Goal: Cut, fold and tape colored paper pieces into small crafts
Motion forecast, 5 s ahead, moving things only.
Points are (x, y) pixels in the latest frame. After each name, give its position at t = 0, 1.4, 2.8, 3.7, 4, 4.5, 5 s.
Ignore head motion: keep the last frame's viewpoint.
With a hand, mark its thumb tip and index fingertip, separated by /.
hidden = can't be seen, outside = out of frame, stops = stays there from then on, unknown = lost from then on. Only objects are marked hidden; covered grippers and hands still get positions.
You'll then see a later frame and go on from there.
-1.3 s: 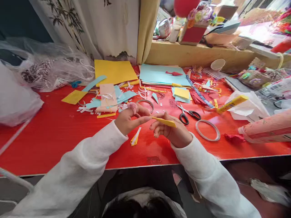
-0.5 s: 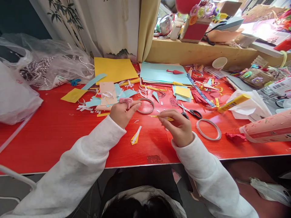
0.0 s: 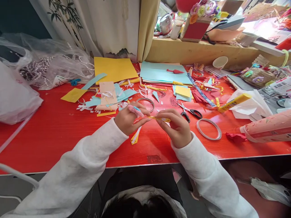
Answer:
yellow folded paper kite shape: (162, 119) (156, 116) (156, 118) (160, 116) (161, 115) (161, 117) (158, 116)
left hand: (149, 118)/(150, 115) (143, 102)/(147, 113) (151, 116)/(148, 117) (150, 114)/(150, 114) (151, 117)/(152, 113) (152, 122)/(155, 117) (144, 104)/(145, 111)
right hand: (159, 121)/(155, 118) (163, 121)/(156, 117) (164, 123)/(158, 118) (165, 117)/(164, 112) (167, 118)/(168, 112) (166, 116)/(164, 111) (164, 116)/(162, 112)

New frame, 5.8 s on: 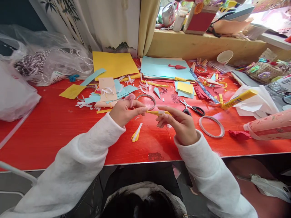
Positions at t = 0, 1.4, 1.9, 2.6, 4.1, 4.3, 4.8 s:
yellow folded paper kite shape: (158, 113) (157, 110) (159, 110) (158, 113) (160, 108) (159, 109) (151, 120)
left hand: (149, 108)/(145, 114) (145, 104)/(142, 105) (145, 105)/(143, 106) (153, 116)/(154, 115) (130, 99)/(132, 101) (130, 103)/(131, 104) (149, 116)/(153, 113)
right hand: (163, 115)/(158, 108) (166, 114)/(161, 113) (164, 115)/(161, 115) (158, 120)/(156, 119) (164, 114)/(162, 114) (162, 115)/(160, 114) (154, 124)/(154, 124)

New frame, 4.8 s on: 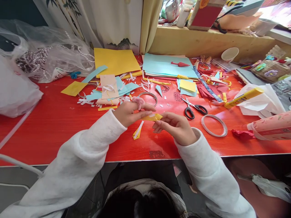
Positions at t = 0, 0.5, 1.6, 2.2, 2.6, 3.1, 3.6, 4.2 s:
yellow folded paper kite shape: (153, 117) (153, 120) (159, 114) (158, 113) (156, 113) (157, 114) (157, 113) (156, 111)
left hand: (151, 114)/(155, 111) (153, 118)/(153, 117) (151, 116)/(156, 117) (151, 112)/(154, 112) (153, 118)/(155, 113) (153, 118)/(156, 116) (152, 116)/(154, 113) (150, 114)/(152, 111)
right hand: (156, 122)/(156, 122) (157, 122)/(156, 119) (160, 120)/(154, 117) (158, 120)/(152, 114) (156, 122)/(151, 115) stops

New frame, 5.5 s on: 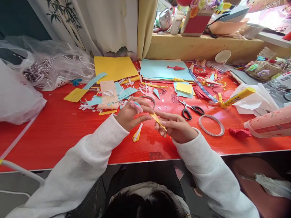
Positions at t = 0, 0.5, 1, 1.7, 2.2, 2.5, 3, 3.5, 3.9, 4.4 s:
yellow folded paper kite shape: (157, 121) (157, 122) (159, 121) (149, 99) (161, 109) (154, 116) (150, 126) (145, 115) (147, 126) (148, 127)
left hand: (152, 119)/(153, 114) (152, 118)/(152, 114) (151, 118)/(153, 114) (140, 104)/(140, 94) (152, 118)/(157, 112) (147, 105)/(145, 102) (152, 114)/(149, 114) (141, 102)/(140, 103) (147, 115)/(147, 114) (144, 115)/(146, 117)
right hand: (161, 123)/(150, 112) (160, 126)/(149, 114) (164, 124)/(149, 114) (172, 103)/(164, 108) (160, 113)/(155, 113) (154, 119)/(153, 122) (150, 132)/(151, 135) (162, 116)/(161, 109) (153, 129)/(151, 127) (153, 137)/(152, 134)

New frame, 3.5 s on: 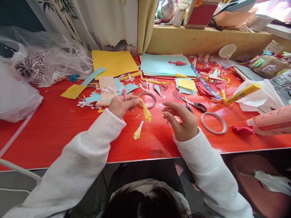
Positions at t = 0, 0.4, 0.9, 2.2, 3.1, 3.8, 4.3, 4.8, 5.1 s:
yellow folded paper kite shape: (146, 113) (148, 124) (149, 125) (152, 126) stops
yellow folded paper with white tape: (138, 131) (138, 131) (138, 131) (154, 130) (151, 115) (150, 109) (149, 104) (145, 105) (149, 106)
black-handled scissors: (191, 105) (191, 105) (191, 105) (191, 105) (191, 105) (191, 105) (190, 108) (185, 104) (173, 110)
left hand: (142, 98)/(141, 100) (147, 112)/(147, 111) (145, 112)/(147, 114) (160, 124)/(160, 113) (157, 119)/(157, 118) (153, 108)/(150, 107) (151, 107)/(148, 99) (152, 107)/(149, 103) (145, 104)/(152, 100)
right hand: (164, 113)/(163, 105) (154, 126)/(152, 125) (154, 134)/(153, 132) (154, 135)/(155, 133) (160, 126)/(163, 119) (189, 110)/(189, 106) (189, 113)/(196, 114) (187, 111)/(182, 99) (175, 118)/(166, 103)

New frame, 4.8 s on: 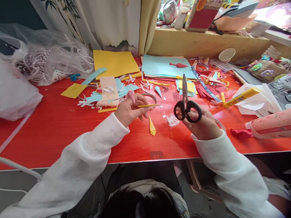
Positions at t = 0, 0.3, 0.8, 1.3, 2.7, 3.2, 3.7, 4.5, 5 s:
yellow folded paper kite shape: (152, 127) (152, 127) (152, 127) hidden (155, 119) (152, 121) stops
yellow folded paper with white tape: (146, 106) (150, 107) (148, 118) (149, 118) (145, 122) (142, 123) (148, 116) (151, 117) (149, 114)
black-handled scissors: (186, 106) (175, 112) (178, 114) (170, 120) (174, 118) (170, 118) (169, 117) (176, 118) (167, 117)
left hand: (154, 108)/(150, 105) (147, 105)/(154, 101) (147, 107)/(148, 104) (149, 118)/(145, 117) (144, 122)/(147, 121) (141, 121)/(137, 125) (146, 115)/(147, 116) (153, 116)/(151, 116) (152, 113)/(149, 114)
right hand: (188, 113)/(183, 101) (176, 120)/(167, 104) (180, 113)/(167, 111) (169, 116)/(161, 119) (164, 120)/(165, 116) (160, 120)/(164, 118) (161, 118)/(163, 116) (165, 120)/(165, 116) (157, 121)/(160, 118)

